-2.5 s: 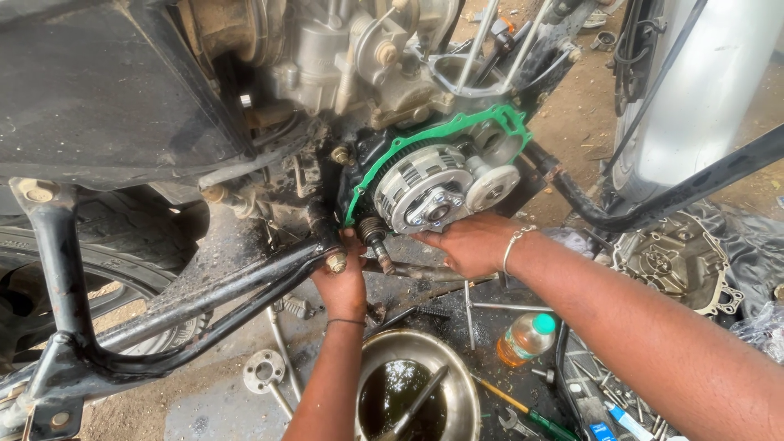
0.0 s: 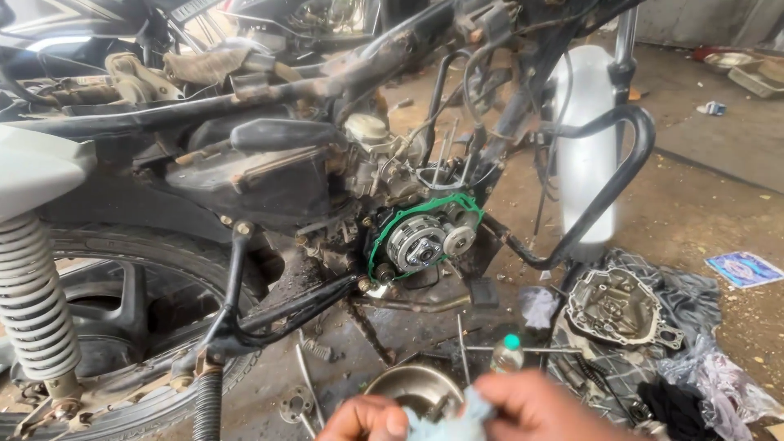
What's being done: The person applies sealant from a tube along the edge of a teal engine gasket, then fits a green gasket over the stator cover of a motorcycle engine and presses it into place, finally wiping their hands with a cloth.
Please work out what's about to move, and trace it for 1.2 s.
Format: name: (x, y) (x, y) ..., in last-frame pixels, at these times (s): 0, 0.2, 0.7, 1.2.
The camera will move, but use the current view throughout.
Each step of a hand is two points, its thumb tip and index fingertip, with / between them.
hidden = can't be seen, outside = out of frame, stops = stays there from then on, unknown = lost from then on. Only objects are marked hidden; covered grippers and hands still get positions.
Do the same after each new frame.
light blue cloth: (448, 424) (505, 395) (447, 384) (429, 366)
left hand: (396, 408)/(391, 421) (394, 411)/(387, 407) (467, 398)/(410, 295) (446, 382)/(405, 280)
right hand: (491, 420)/(475, 419) (532, 382)/(512, 384) (470, 382)/(438, 370) (439, 390)/(453, 392)

